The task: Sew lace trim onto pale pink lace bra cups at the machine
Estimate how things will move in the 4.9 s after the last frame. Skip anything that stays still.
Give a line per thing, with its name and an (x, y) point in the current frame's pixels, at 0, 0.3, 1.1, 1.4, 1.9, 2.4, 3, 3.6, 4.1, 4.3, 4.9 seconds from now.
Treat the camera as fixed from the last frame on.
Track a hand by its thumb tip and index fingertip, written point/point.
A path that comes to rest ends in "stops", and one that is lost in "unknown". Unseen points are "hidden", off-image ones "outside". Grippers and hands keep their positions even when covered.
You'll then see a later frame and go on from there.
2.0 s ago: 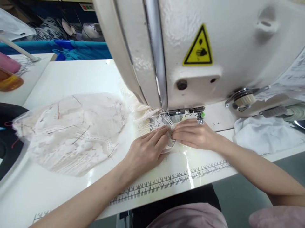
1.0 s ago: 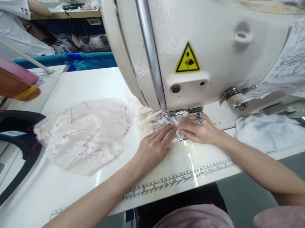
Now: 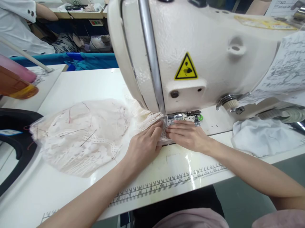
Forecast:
left hand: (155, 137)/(163, 133) (156, 136)/(164, 129) (167, 136)/(171, 124) (168, 136)/(171, 123) (161, 137)/(170, 127) (164, 137)/(167, 125) (160, 137)/(164, 124) (164, 136)/(167, 122) (167, 135)/(167, 123) (167, 135)/(170, 124) (159, 136)/(169, 127)
right hand: (173, 134)/(168, 136) (173, 132)/(168, 134) (178, 127)/(173, 129) (178, 126)/(174, 127) (178, 127)/(171, 128) (173, 132)/(167, 134) (174, 132)/(168, 135) (178, 128)/(171, 132) (179, 126)/(175, 128) (181, 124)/(175, 125) (176, 131)/(168, 131)

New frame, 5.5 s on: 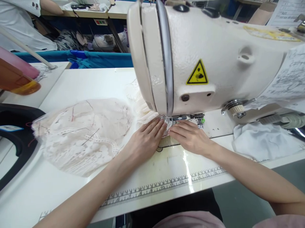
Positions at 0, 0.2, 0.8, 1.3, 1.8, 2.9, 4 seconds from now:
pale pink lace bra cup: (147, 113) (148, 113) (146, 114) (147, 111) (146, 110) (146, 109) (143, 88)
left hand: (160, 136)/(167, 126) (161, 136)/(168, 126) (166, 135)/(167, 125) (169, 136)/(171, 125) (168, 134)/(171, 124) (169, 133)/(170, 121) (151, 109)/(156, 102)
right hand: (177, 133)/(169, 133) (178, 133)/(170, 133) (180, 131)/(172, 132) (183, 128)/(174, 129) (184, 127)/(174, 126) (182, 129)/(174, 124) (190, 125)/(187, 125)

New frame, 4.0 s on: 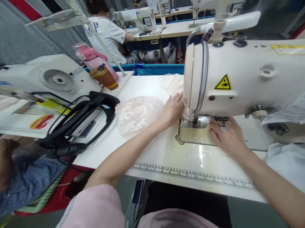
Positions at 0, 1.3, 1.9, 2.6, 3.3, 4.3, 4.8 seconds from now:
pale pink lace bra cup: (139, 115) (186, 143) (185, 139) (184, 136) (184, 132) (186, 125) (187, 125)
left hand: (181, 107)/(185, 102) (195, 140)/(197, 126) (193, 136)/(197, 124) (193, 133)/(197, 122) (192, 136)/(196, 126) (184, 127)/(188, 132) (186, 132)/(196, 125)
right hand: (213, 126)/(210, 127) (210, 132)/(200, 134) (206, 130)/(198, 127) (207, 131)/(198, 125) (208, 129)/(198, 127) (203, 130)/(197, 129) (201, 131)/(195, 134)

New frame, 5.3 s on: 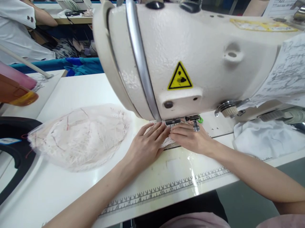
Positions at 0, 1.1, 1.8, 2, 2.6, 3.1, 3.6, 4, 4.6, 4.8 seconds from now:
pale pink lace bra cup: (160, 132) (158, 131) (153, 126) (152, 125) (152, 125) (152, 124) (151, 123) (150, 122) (150, 125) (149, 126)
left hand: (162, 141)/(170, 129) (164, 142)/(169, 133) (159, 139)/(167, 129) (160, 139)/(166, 129) (163, 140)/(166, 129) (163, 141)/(166, 129) (165, 140)/(169, 133) (162, 139)/(166, 133) (154, 138)/(156, 142) (157, 139)/(153, 144)
right hand: (178, 133)/(171, 139) (178, 131)/(173, 132) (174, 135)/(168, 138) (176, 133)/(170, 137) (178, 131)/(173, 135) (179, 129)/(174, 129) (179, 128)/(173, 128) (176, 134)/(169, 136) (175, 136)/(167, 138) (174, 140)/(170, 144)

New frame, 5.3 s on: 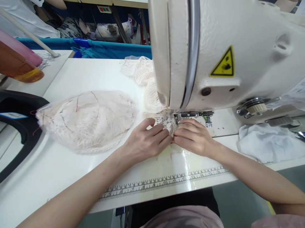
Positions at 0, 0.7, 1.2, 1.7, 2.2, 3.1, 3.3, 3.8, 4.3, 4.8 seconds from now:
pale pink lace bra cup: (160, 118) (161, 117) (160, 116) (160, 116) (160, 115) (157, 113) (155, 112) (155, 112) (154, 111) (153, 108)
left hand: (168, 134)/(162, 141) (169, 140)/(178, 126) (169, 139)/(177, 124) (171, 137)/(178, 123) (172, 136)/(179, 121) (169, 131)/(172, 125) (168, 129)/(170, 126) (168, 128)/(173, 121) (169, 131)/(175, 121) (169, 129)/(175, 119)
right hand: (177, 137)/(174, 141) (180, 136)/(175, 139) (181, 134)/(175, 138) (184, 130)/(178, 136) (187, 126)/(182, 131) (182, 129)/(175, 132) (182, 128)/(174, 130) (179, 130)/(177, 128) (180, 129)/(179, 123) (182, 127)/(178, 119)

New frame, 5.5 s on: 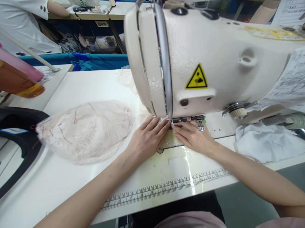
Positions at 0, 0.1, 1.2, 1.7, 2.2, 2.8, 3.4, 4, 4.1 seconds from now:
pale pink lace bra cup: (86, 132) (86, 132) (86, 132) (83, 134) (91, 130) (91, 131) (35, 123) (142, 171) (159, 179)
left hand: (165, 134)/(171, 124) (165, 134)/(171, 124) (166, 133)/(169, 123) (129, 128)/(124, 125) (106, 128)/(114, 110) (106, 129)/(112, 117) outside unknown
right hand: (176, 134)/(174, 127) (175, 134)/(174, 128) (178, 131)/(177, 127) (181, 134)/(181, 133) (181, 132)/(183, 132) (182, 132)/(182, 132) (182, 132)/(181, 133) (184, 128)/(181, 127) (186, 127)/(182, 126)

